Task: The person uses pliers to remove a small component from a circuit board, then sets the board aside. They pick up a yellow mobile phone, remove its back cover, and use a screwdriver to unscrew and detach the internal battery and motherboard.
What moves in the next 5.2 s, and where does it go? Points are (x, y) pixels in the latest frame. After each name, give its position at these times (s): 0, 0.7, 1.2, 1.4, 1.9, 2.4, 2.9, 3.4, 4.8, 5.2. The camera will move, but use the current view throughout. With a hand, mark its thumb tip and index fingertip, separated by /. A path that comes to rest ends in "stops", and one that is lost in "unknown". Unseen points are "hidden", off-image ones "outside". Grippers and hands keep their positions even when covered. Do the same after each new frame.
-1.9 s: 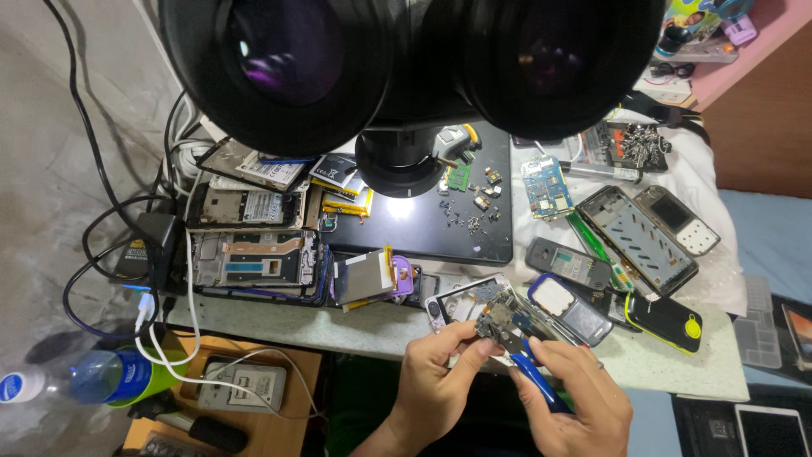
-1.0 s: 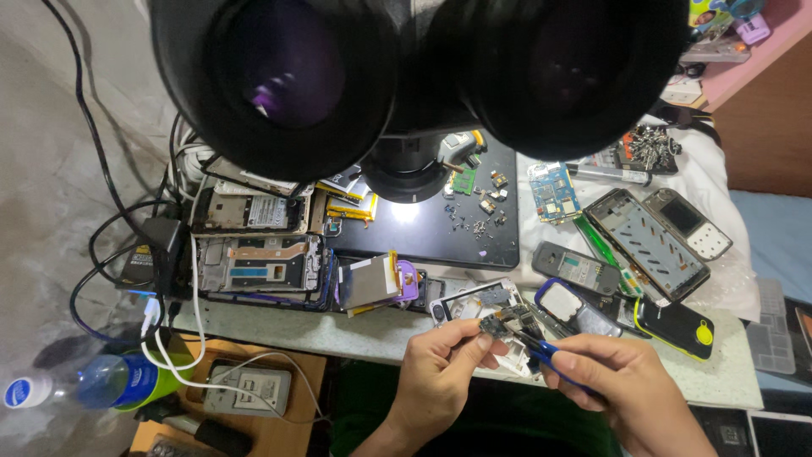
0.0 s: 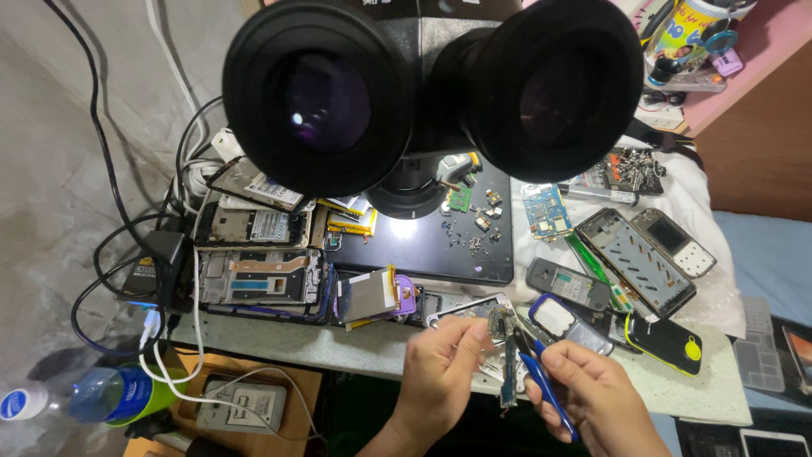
blue-handled pliers: (537, 364) (542, 368) (541, 370) (542, 363) (532, 362) (542, 371) (561, 355) (558, 356) (537, 346) (539, 360)
L-shaped blue circuit board: (505, 349) (509, 331) (509, 332) (509, 332) (504, 350) (487, 327) (498, 388) (496, 390) (475, 358) (479, 358)
left hand: (481, 329)/(491, 332) (479, 331)/(482, 322) (479, 330)/(483, 326) (478, 330)/(483, 326) (488, 345)/(490, 326) (484, 333)/(478, 338) (508, 368)/(504, 376) (508, 374)/(499, 382) (461, 352)/(476, 347) (470, 354)/(484, 346)
right hand: (551, 350)/(541, 370) (538, 376)/(538, 364) (534, 376)/(537, 368) (541, 375)/(538, 370) (542, 366)/(533, 386) (534, 382)/(534, 361) (560, 374)/(554, 320) (559, 375)/(553, 331) (532, 360)/(541, 319) (531, 379)/(539, 332)

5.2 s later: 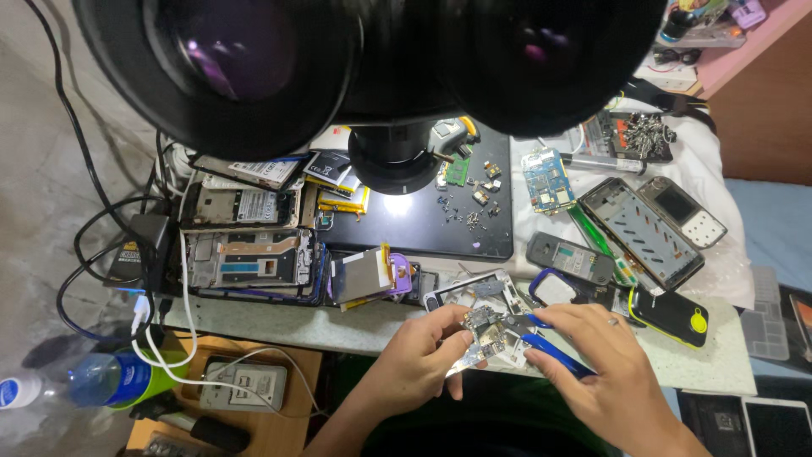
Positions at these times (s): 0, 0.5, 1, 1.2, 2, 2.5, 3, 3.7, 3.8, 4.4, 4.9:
blue-handled pliers: (542, 340) (556, 355) (547, 358) (543, 361) (520, 367) (521, 363) (531, 351) (539, 361) (538, 360) (528, 360) (542, 359)
L-shaped blue circuit board: (480, 339) (486, 334) (491, 336) (483, 338) (484, 326) (490, 327) (494, 339) (496, 335) (497, 335) (500, 333) (495, 339)
left hand: (470, 335)/(485, 326) (472, 328)/(489, 321) (482, 331)/(491, 328) (477, 323)/(480, 325) (485, 333)/(476, 330) (467, 316)/(487, 308) (476, 321)/(489, 317) (467, 307)/(488, 297) (469, 309)/(490, 299) (489, 316)/(501, 305) (486, 319)/(492, 329)
right hand: (534, 359)/(542, 312) (548, 373)/(560, 329) (540, 374)/(552, 330) (534, 375)/(549, 333) (507, 372)/(528, 336) (511, 371)/(516, 343) (538, 366)/(529, 347) (526, 365)/(544, 324) (524, 366)/(540, 324) (518, 361)/(534, 330) (531, 364)/(543, 334)

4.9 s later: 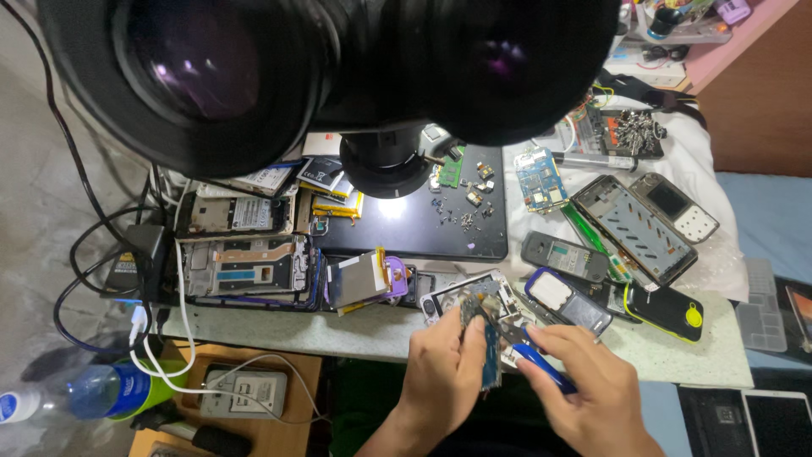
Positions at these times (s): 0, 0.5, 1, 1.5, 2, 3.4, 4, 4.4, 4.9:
blue-handled pliers: (535, 358) (550, 360) (542, 364) (539, 361) (534, 361) (552, 370) (537, 373) (544, 369) (552, 356)
L-shaped blue circuit board: (488, 339) (497, 348) (494, 348) (498, 351) (491, 348) (494, 360) (499, 363) (500, 355) (508, 362)
left hand: (479, 320)/(485, 329) (492, 330)/(500, 339) (479, 320)/(495, 327) (484, 325)/(501, 334) (483, 319)/(502, 324) (488, 327)/(501, 339) (493, 331)/(509, 340) (495, 324)/(510, 328) (501, 330)/(519, 332)
right hand: (526, 364)/(536, 333) (545, 373)/(552, 337) (537, 373)/(548, 324) (536, 372)/(542, 328) (526, 369)/(536, 335) (546, 384)/(555, 335) (535, 386)/(545, 346) (534, 377)/(540, 339) (560, 368)/(543, 346)

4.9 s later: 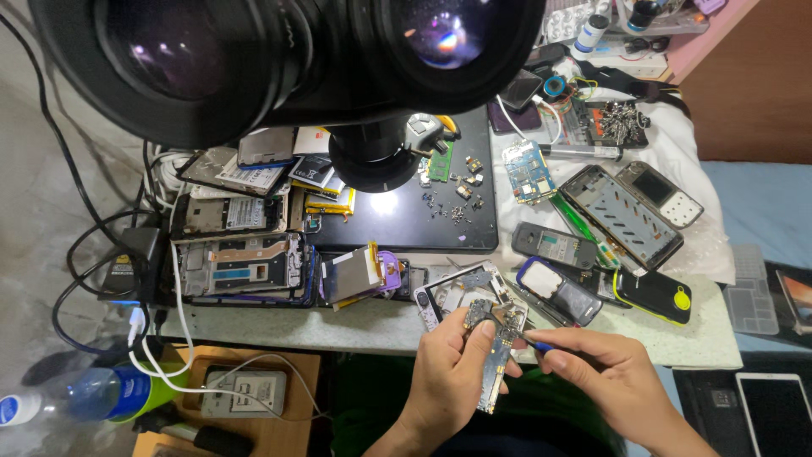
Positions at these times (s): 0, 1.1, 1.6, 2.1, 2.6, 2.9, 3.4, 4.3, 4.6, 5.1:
blue-handled pliers: (543, 348) (549, 348) (543, 352) (538, 352) (545, 354) (551, 355) (554, 370) (524, 336) (514, 328) (509, 320)
L-shaped blue circuit board: (497, 353) (488, 353) (475, 346) (470, 346) (479, 352) (491, 352) (492, 326) (432, 299) stops
left hand: (490, 322)/(508, 324) (486, 331)/(501, 343) (477, 317)/(492, 322) (470, 318)/(487, 322) (485, 324)/(500, 337) (491, 322)/(510, 330) (484, 308)/(490, 314) (389, 280)/(430, 262) (393, 282)/(431, 264) (392, 284)/(433, 274)
right hand: (551, 360)/(535, 339) (564, 348)/(549, 354) (554, 337)/(533, 330) (559, 311)/(535, 343) (563, 339)/(543, 355) (577, 348)/(548, 358) (561, 379)/(561, 356) (524, 349)/(533, 329) (513, 340)/(520, 314) (503, 333)/(511, 309)

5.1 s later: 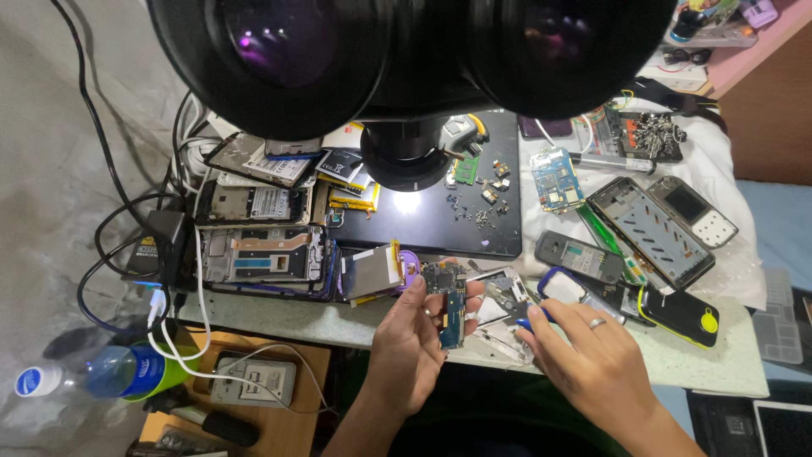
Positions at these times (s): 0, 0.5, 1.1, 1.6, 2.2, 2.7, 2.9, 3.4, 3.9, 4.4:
blue-handled pliers: (530, 322) (542, 331) (596, 359) (594, 221) (657, 285) (653, 343) (704, 337) (664, 355) (664, 347) (664, 347)
L-shaped blue circuit board: (449, 301) (449, 298) (536, 307) (560, 175) (567, 175) stops
yellow mobile phone: (679, 315) (679, 315) (679, 315) (679, 315) (679, 315) (679, 315) (679, 315) (679, 315) (679, 315) (678, 295)
black phone back cover: (679, 314) (679, 314) (679, 314) (679, 314) (679, 314) (679, 314) (679, 314) (679, 314) (679, 314) (678, 293)
white phone frame: (494, 293) (494, 293) (494, 293) (494, 293) (494, 288) (486, 281) (477, 277) (478, 279) (471, 281) (471, 281)
left hand: (414, 279)/(455, 271) (417, 277)/(457, 273) (525, 299)/(527, 262) (509, 323)/(494, 277) (481, 323)/(477, 292) (505, 353)/(504, 318) (504, 340)/(497, 310) (502, 328)/(500, 307) (486, 303)/(479, 305) (489, 302)/(487, 299)
right hand: (525, 335)/(535, 311) (535, 341)/(545, 308) (547, 359)/(565, 336) (572, 230)/(601, 210) (618, 290)/(635, 269) (620, 337)/(647, 313) (663, 331)/(704, 312) (627, 372)/(661, 334) (694, 332)/(719, 291) (705, 327)/(705, 294)

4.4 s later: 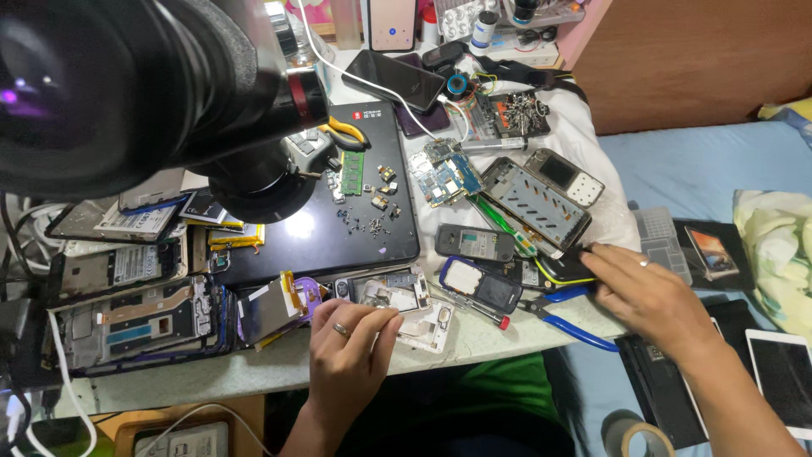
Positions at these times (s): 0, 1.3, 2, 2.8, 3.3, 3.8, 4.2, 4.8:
yellow mobile phone: (567, 265) (431, 329) (386, 331) (384, 322) (389, 327) (403, 321) (400, 315) (397, 329)
black phone back cover: (567, 263) hidden (396, 331) (391, 317) (394, 323) (409, 317) (437, 288) (489, 262)
left hand: (396, 317)/(391, 314) (432, 357)/(418, 327) (377, 316)/(418, 301) (385, 314)/(364, 262) (402, 331)/(370, 265) (421, 337)/(379, 262) (416, 337)/(387, 259) (405, 322)/(401, 275)
right hand: (599, 286)/(592, 257) (459, 328)/(453, 276) (423, 389)/(414, 324) (432, 361)/(415, 319) (437, 371)/(417, 322) (444, 358)/(436, 319) (474, 325)/(469, 286) (514, 304)/(508, 286)

